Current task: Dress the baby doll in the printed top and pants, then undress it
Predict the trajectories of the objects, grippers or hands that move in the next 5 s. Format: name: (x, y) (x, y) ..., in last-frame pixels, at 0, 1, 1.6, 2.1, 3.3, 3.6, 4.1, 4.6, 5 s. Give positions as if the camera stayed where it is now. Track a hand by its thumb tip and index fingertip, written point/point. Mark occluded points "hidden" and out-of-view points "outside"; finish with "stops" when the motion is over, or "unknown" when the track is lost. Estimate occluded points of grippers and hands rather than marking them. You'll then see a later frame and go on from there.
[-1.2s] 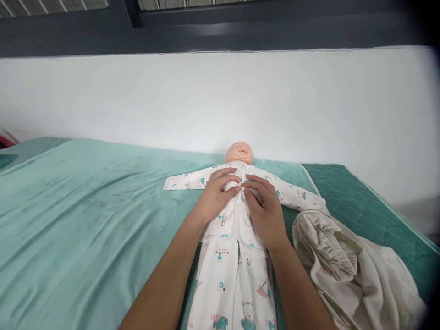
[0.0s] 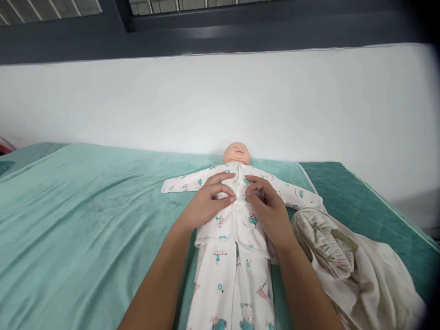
white printed baby top: (238, 202) (237, 203) (236, 204) (236, 203) (236, 203) (236, 202) (237, 202) (243, 202) (247, 205)
left hand: (235, 197)/(237, 202) (236, 209)/(236, 212) (231, 209)/(234, 214) (228, 210)/(233, 212) (239, 206)/(235, 206) (238, 203)/(235, 203) (232, 192)/(227, 192) (189, 178)/(183, 179) (198, 182)/(198, 173)
right hand: (249, 192)/(248, 193) (241, 206)/(240, 207) (240, 206)/(240, 208) (240, 208)/(239, 211) (239, 200)/(241, 205) (234, 207)/(240, 203) (243, 200)/(246, 201) (237, 195)/(245, 194) (246, 189)/(249, 193)

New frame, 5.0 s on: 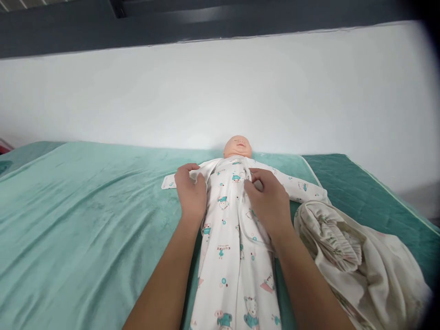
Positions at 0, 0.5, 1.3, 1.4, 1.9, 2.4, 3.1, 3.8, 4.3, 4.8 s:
baby doll: (237, 179) (237, 179) (237, 179) (237, 179) (237, 179) (237, 179) (237, 179) (238, 186) (253, 187) (254, 188)
white printed baby top: (249, 199) (272, 200) (277, 220) (278, 222) (280, 204) (281, 215) (282, 214) (205, 202) (211, 203) (212, 202)
left hand: (198, 177)/(198, 168) (206, 181)/(215, 174) (199, 182)/(205, 167) (203, 181)/(212, 168) (202, 170)/(209, 165) (202, 175)/(214, 163) (204, 180)/(208, 166) (198, 172)/(199, 166) (189, 174)/(195, 168) (186, 181)/(192, 170)
right hand: (248, 183)/(251, 187) (277, 180)/(279, 188) (272, 184)/(270, 170) (268, 181)/(260, 168) (275, 169)/(266, 169) (260, 179)/(249, 165) (270, 181)/(262, 168) (207, 180)/(207, 179) (221, 168)/(215, 165) (224, 167)/(219, 164)

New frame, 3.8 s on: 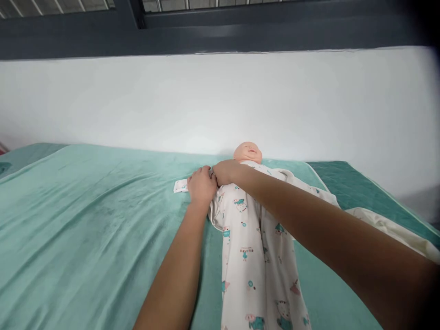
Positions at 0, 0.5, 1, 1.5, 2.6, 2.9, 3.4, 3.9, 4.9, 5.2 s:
baby doll: (250, 190) (269, 191) (271, 192) (261, 195) (265, 189) (254, 186) (246, 182) (244, 182) (233, 182) (242, 184)
white printed baby top: (219, 205) (227, 207) (227, 207) (225, 214) (298, 206) (297, 204) (298, 201) (302, 202) (311, 206) (311, 206)
left hand: (211, 175)/(211, 170) (203, 177)/(208, 172) (201, 184)/(206, 174) (223, 181)/(218, 170) (263, 175)/(269, 173) (284, 183)/(280, 182) (278, 179)/(278, 173) (281, 177)/(283, 171) (273, 175)/(276, 167) (252, 157)/(251, 153)
right hand: (221, 184)/(220, 183) (237, 172)/(229, 168) (240, 171)/(234, 168) (226, 177)/(222, 169) (297, 183)/(295, 176) (292, 182)/(293, 179) (300, 182)/(299, 180) (301, 179)/(301, 181) (321, 177)/(321, 173) (283, 176)/(279, 166)

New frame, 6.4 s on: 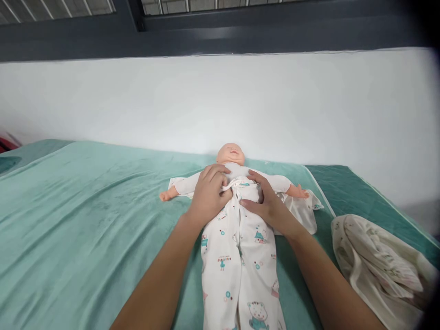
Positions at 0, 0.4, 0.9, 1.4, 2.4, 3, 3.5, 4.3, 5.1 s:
white printed baby pants: (239, 255) (242, 269) (246, 299) (249, 312) (239, 308) (245, 320) (244, 301) (251, 318) outside
left hand: (225, 188)/(226, 189) (221, 186)/(222, 189) (213, 195)/(209, 196) (208, 195)/(207, 197) (204, 200)/(205, 204) (206, 236)/(202, 233) (217, 209)/(211, 208) (223, 250)/(214, 250) (217, 303)/(209, 306)
right hand: (243, 200)/(248, 176) (242, 200)/(254, 195) (251, 204)/(260, 211) (259, 214)/(265, 224) (247, 228)/(260, 233) (253, 222)/(258, 226) (253, 217)/(256, 207) (266, 231)/(276, 243) (267, 266)/(268, 260)

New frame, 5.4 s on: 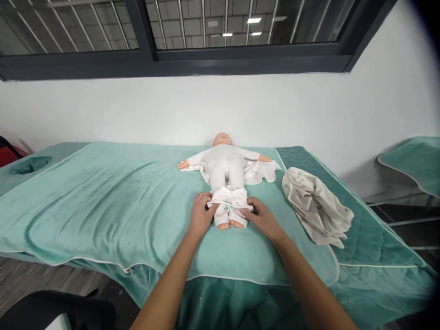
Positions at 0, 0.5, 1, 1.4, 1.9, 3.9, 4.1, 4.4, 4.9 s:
baby doll: (224, 162) (224, 162) (224, 162) (224, 162) (224, 162) (220, 157) (219, 157) (181, 149) (150, 155)
white printed baby pants: (229, 206) (229, 208) (232, 236) (224, 203) (219, 163) (191, 198) stops
left hand: (218, 201)/(213, 206) (221, 213)/(214, 215) (223, 244)/(224, 240) (201, 208)/(192, 194) (196, 135)/(179, 130) (217, 163)/(221, 167) (212, 154)/(218, 161) (171, 147)/(181, 157) (141, 157)/(149, 168)
right hand: (242, 210)/(244, 207) (236, 221)/(242, 208) (252, 238)/(252, 227) (237, 185)/(257, 175) unknown

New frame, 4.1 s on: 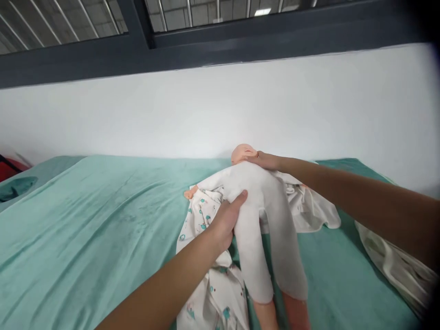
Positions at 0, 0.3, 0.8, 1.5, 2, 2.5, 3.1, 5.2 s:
baby doll: (253, 189) (196, 177) (152, 184) stops
white printed baby top: (302, 206) (302, 206) (302, 206) (267, 203) outside outside outside hidden
white printed baby pants: (210, 270) (210, 270) (210, 270) (212, 272) outside hidden outside hidden
left hand: (246, 189)/(251, 193) (177, 176)/(194, 187) (135, 187)/(148, 199) (213, 243)/(212, 231) (304, 249)/(324, 232) unknown
right hand: (241, 155)/(242, 160) (199, 149)/(204, 150) (161, 163)/(170, 156) (274, 187)/(273, 184) unknown

